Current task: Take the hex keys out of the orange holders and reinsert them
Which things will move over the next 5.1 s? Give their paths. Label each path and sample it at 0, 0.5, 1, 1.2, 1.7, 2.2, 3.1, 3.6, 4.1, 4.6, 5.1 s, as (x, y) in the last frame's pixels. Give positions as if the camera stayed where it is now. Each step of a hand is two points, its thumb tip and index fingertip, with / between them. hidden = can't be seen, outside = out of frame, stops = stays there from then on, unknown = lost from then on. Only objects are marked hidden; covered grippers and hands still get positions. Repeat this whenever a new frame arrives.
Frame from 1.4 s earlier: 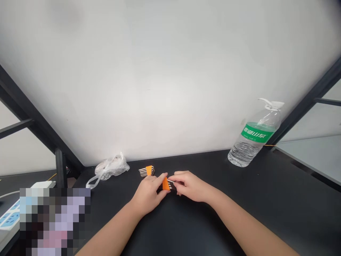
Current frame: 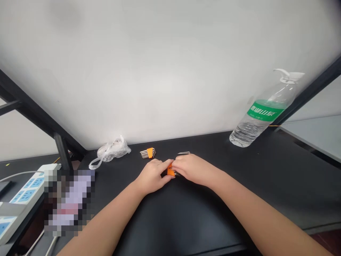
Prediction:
orange hex key holder: (171, 172) (169, 168) (169, 165) (168, 166) (166, 165) (166, 167) (167, 167) (167, 168) (168, 169) stops
silver hex key: (184, 152) (184, 152) (184, 152) (184, 152) (184, 152) (184, 152) (181, 158) (179, 161) (178, 161) (177, 165) (176, 167)
left hand: (173, 175)/(175, 164) (171, 173)/(172, 159) (170, 171)/(172, 163) (169, 173)/(170, 170) (167, 170)/(168, 156) (169, 174)/(169, 160) (169, 174)/(169, 158) (169, 174)/(171, 159) (171, 176)/(172, 161) stops
right hand: (177, 167)/(181, 175) (176, 167)/(178, 175) (171, 166)/(173, 169) (167, 172)/(171, 169) (168, 162)/(170, 163) (169, 165)/(170, 169) (189, 160)/(186, 161) (187, 163)/(186, 165) (187, 165)/(185, 167) (185, 167)/(183, 171) (185, 167)/(179, 171)

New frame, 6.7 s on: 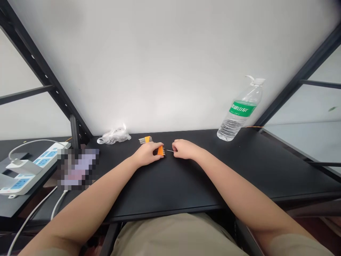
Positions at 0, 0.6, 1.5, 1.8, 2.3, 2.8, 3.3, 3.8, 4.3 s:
left hand: (162, 157)/(164, 145) (162, 157)/(165, 145) (163, 157)/(165, 145) (163, 157)/(165, 146) (163, 158)/(165, 146) (163, 158)/(165, 147) (170, 158)/(172, 147) (164, 156)/(167, 148) (163, 156)/(165, 144)
right hand: (177, 154)/(177, 153) (174, 151)/(174, 154) (174, 149)/(173, 152) (173, 148)/(173, 153) (173, 148)/(176, 154) (171, 149)/(171, 153) (167, 146)/(171, 148) (180, 149)/(180, 148) (174, 149)/(172, 150)

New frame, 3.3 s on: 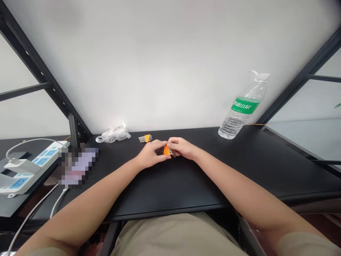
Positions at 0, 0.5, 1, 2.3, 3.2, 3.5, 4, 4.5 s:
orange hex key holder: (167, 151) (163, 150) (163, 149) (174, 144) (178, 135) stops
orange hex key holder: (147, 138) (147, 138) (147, 138) hidden (161, 147) (163, 150) (158, 148) (161, 150)
left hand: (170, 157)/(172, 145) (164, 155)/(167, 146) (163, 155)/(165, 142) (156, 144)/(153, 131) (163, 153)/(164, 145) (167, 158)/(167, 149) (163, 155)/(159, 151) (166, 157)/(165, 150)
right hand: (167, 144)/(170, 146) (180, 148)/(180, 147) (174, 148)/(172, 148) (172, 140)/(174, 141) (166, 145)/(164, 145) (164, 148)/(168, 151) (172, 143)/(176, 149) (166, 148)/(163, 144)

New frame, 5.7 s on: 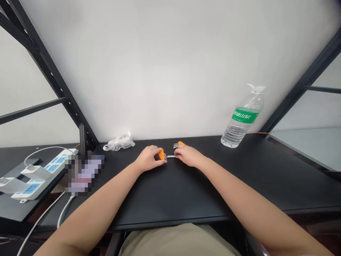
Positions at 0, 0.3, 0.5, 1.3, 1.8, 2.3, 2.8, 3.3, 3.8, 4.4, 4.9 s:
right hand: (178, 156)/(177, 158) (168, 158)/(169, 162) (168, 158)/(171, 163) (175, 157)/(177, 155) (171, 159)/(171, 160) (171, 159)/(174, 163) (173, 158)/(177, 158) (177, 162)/(172, 160) (184, 157)/(182, 158) (177, 149)/(173, 151) (175, 154)/(168, 155)

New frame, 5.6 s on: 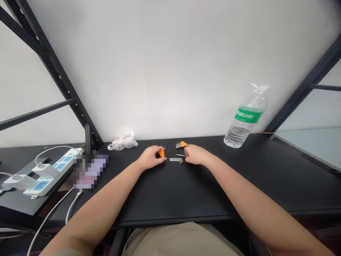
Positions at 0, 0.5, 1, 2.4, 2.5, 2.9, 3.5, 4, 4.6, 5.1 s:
silver hex key: (181, 155) (171, 150) (169, 152) hidden hidden hidden hidden hidden hidden hidden
silver hex key: (175, 159) (175, 159) (175, 159) (175, 159) (175, 159) (176, 159) (177, 156) (171, 152) stops
left hand: (166, 159)/(165, 152) (168, 161)/(165, 158) (169, 163)/(164, 160) (169, 161)/(167, 156) (167, 159)/(165, 154) (167, 159)/(166, 153) (167, 159)/(166, 152) (168, 160)/(166, 154) (169, 162)/(166, 158) (170, 162)/(166, 158)
right hand: (188, 159)/(188, 158) (179, 149)/(174, 151) (179, 151)/(172, 154) (181, 157)/(180, 158) (183, 159)/(182, 160) (184, 158)/(183, 160) (184, 157)/(184, 157) (178, 151)/(177, 154) (177, 152)/(176, 156) (174, 157)/(174, 158)

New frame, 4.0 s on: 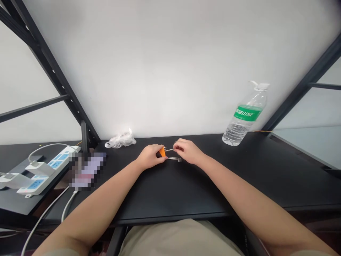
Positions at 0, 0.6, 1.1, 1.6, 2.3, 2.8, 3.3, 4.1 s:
small silver hex key: (174, 158) (174, 158) (174, 158) (174, 158) (174, 156) (170, 154) (168, 153) hidden
right hand: (177, 149)/(176, 152) (176, 150)/(174, 154) (173, 155)/(172, 156) (179, 156)/(179, 159) (182, 159)/(181, 158) (176, 153)/(178, 157) (173, 156)/(172, 157) (182, 160)/(180, 161)

